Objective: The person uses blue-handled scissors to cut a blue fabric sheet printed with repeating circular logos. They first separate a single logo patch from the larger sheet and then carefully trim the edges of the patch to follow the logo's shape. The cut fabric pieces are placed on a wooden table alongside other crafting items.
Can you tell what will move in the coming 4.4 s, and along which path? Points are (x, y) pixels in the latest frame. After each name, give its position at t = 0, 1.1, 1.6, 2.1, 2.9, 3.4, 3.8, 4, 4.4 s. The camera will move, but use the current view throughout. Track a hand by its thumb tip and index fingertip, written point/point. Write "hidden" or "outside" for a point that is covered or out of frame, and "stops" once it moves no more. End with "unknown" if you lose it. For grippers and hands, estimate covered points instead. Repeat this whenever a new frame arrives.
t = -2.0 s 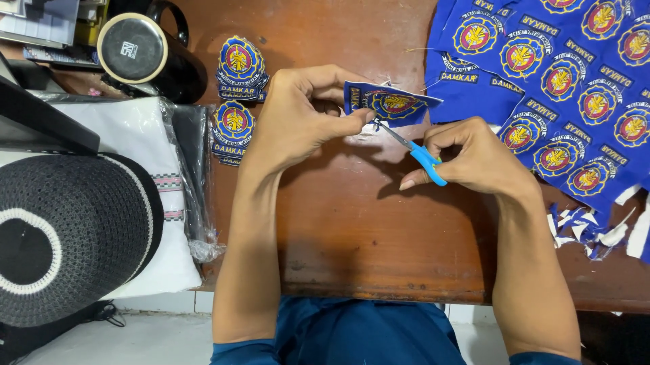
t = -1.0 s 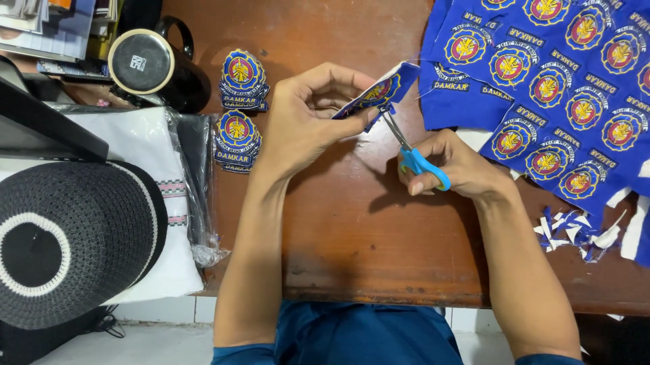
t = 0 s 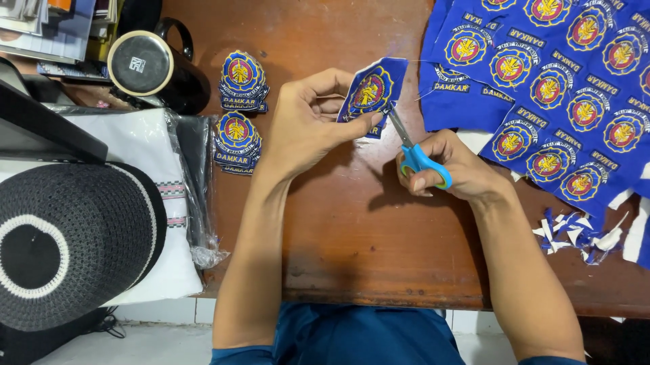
blue-handled scissors: (413, 151) (399, 141) (421, 150) (414, 159) (416, 168) (416, 164) stops
blue logo patch with white backing: (371, 94) (351, 91) (368, 94) (378, 97) (391, 106) (394, 106) (395, 103) stops
left hand: (383, 120)/(371, 100) (371, 95)/(366, 92) (373, 112)/(372, 101) (367, 108)/(366, 97) (377, 109)/(374, 98) stops
right hand: (409, 187)/(427, 191) (378, 174)/(406, 178) (410, 190)/(452, 174) (404, 198)/(439, 187) (415, 207)/(440, 201) (413, 202)/(432, 200) (412, 198)/(430, 200) (416, 197)/(431, 198) (413, 200)/(439, 197)

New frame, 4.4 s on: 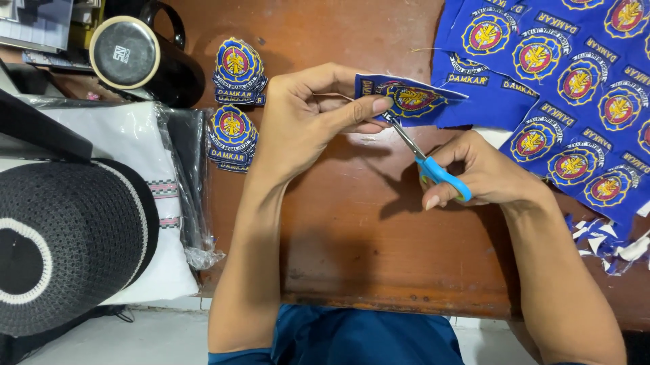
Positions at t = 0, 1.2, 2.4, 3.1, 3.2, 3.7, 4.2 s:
blue logo patch with white backing: (407, 99) (405, 96) (402, 96) (401, 95) (400, 95) (396, 84) (391, 78)
left hand: (385, 107)/(381, 90) (382, 106)/(378, 87) (380, 105)/(376, 83) (378, 103)/(374, 84) (378, 103)/(373, 84) (376, 92)/(368, 77) (379, 104)/(353, 90)
right hand: (420, 205)/(449, 202) (415, 203)/(460, 190) (411, 199)/(453, 190) (412, 200)/(455, 190) (410, 199)/(454, 189) (417, 203)/(459, 190) (412, 194)/(431, 190)

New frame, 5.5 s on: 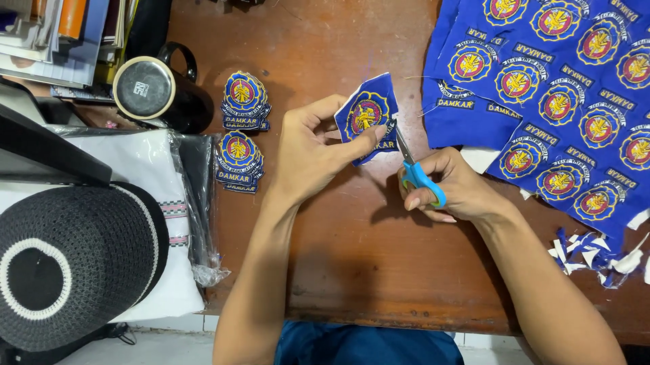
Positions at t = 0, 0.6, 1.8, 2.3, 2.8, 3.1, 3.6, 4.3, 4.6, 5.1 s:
blue-handled scissors: (412, 167) (412, 170) (410, 168) (407, 167) (411, 154) (417, 158) (411, 161) (412, 161) (408, 162) (407, 162)
left hand: (384, 132)/(375, 124) (384, 129)/(369, 133) (381, 130)/(368, 130) (378, 122)/(357, 130) (376, 122)/(356, 130) (372, 120)/(357, 128) (380, 124)/(366, 118) (375, 113)/(353, 115) (377, 116)/(354, 119) (379, 118)/(356, 119)
right hand: (405, 205)/(423, 208) (408, 208)/(424, 210) (405, 206)/(424, 207) (398, 200)/(408, 206) (399, 184)/(417, 195) (398, 191)/(415, 194) (406, 194)/(413, 201) (405, 194)/(419, 203) (403, 197)/(408, 203) (397, 195)/(412, 205)

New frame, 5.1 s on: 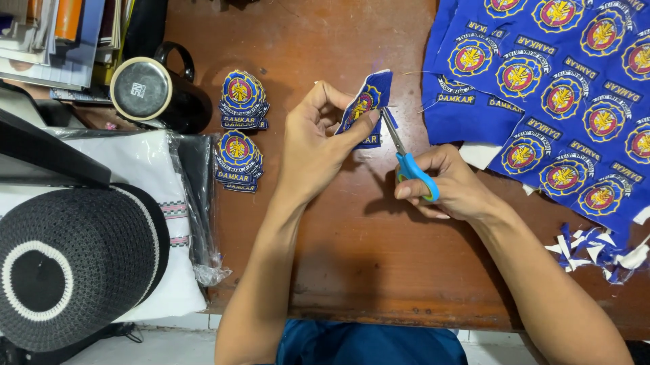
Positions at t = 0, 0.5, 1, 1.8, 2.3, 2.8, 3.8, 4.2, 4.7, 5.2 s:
blue-handled scissors: (405, 159) (409, 150) (437, 125) (446, 143) (427, 143) (411, 155) (412, 160) stops
blue logo patch with white backing: (365, 108) (362, 107) (368, 116) (391, 128) (375, 122) (364, 118) (368, 129) stops
left hand: (376, 115)/(353, 116) (373, 113)/(350, 116) (377, 128)/(380, 128) (416, 139)/(382, 89) (397, 128)/(382, 97) (385, 118)/(367, 97) (391, 122)/(376, 100) (389, 124)/(374, 102) stops
right hand: (396, 192)/(411, 202) (393, 181)/(411, 192) (412, 151)/(417, 168) (402, 153)/(421, 155) (398, 173)/(414, 179) (392, 190)/(407, 191) (392, 194)/(407, 191) (390, 196)/(408, 195) stops

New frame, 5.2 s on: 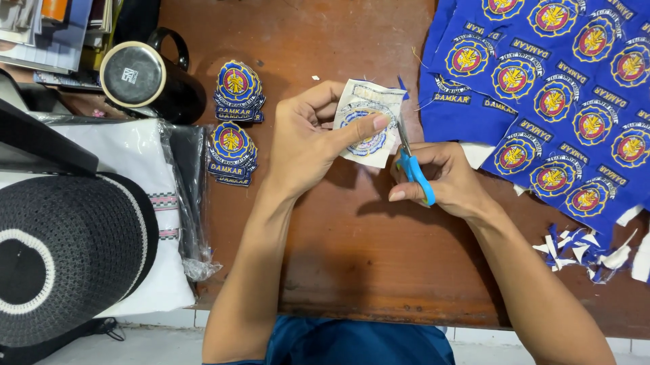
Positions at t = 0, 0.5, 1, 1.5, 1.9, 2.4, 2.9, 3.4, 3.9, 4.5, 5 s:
left hand: (388, 117)/(375, 100) (389, 117)/(374, 100) (390, 118)/(376, 103) (391, 119)/(376, 102) (390, 117)/(375, 100) (393, 116)/(377, 99) (391, 121)/(376, 103) (390, 124)/(375, 105) (389, 127)/(374, 107) (386, 129)/(373, 106) (386, 133)/(374, 105)

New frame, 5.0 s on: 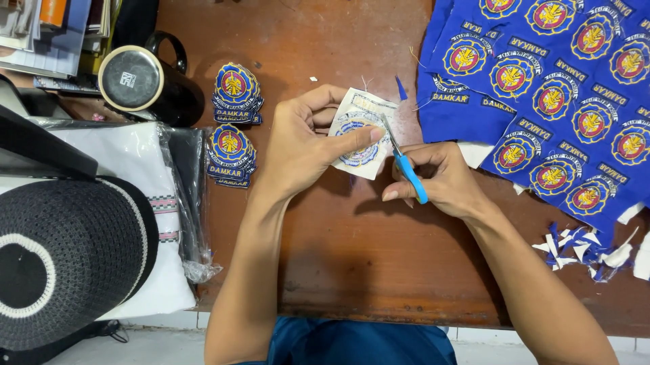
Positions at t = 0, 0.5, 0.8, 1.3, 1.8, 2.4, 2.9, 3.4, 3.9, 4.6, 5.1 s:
blue-handled scissors: (402, 159) (404, 156) (404, 156) (403, 160) (402, 160) (402, 160) (401, 162) (401, 160) (401, 159) (405, 162) (449, 125)
blue logo patch with white backing: (361, 133) (365, 128) (365, 130) (364, 135) (364, 137) (363, 139) (362, 142) (361, 142) (360, 142) (362, 137) (371, 144)
left hand: (383, 133)/(371, 106) (383, 123)/(371, 109) (384, 123)/(374, 121) (379, 130)/(371, 124) (378, 131)/(370, 126) (381, 134)/(371, 132) (380, 138)/(370, 137) (377, 137)/(369, 132) (377, 137)/(368, 133) (380, 127)/(373, 116) (389, 132)/(384, 122)
right hand: (384, 195)/(412, 196) (383, 191)/(413, 194) (383, 192)/(414, 193) (382, 196)/(406, 196) (382, 197)/(408, 197) (382, 198)/(412, 197) (382, 201)/(410, 197) (381, 196)/(414, 198) (381, 196)/(416, 197) (384, 200)/(404, 197) (411, 146)/(420, 158)

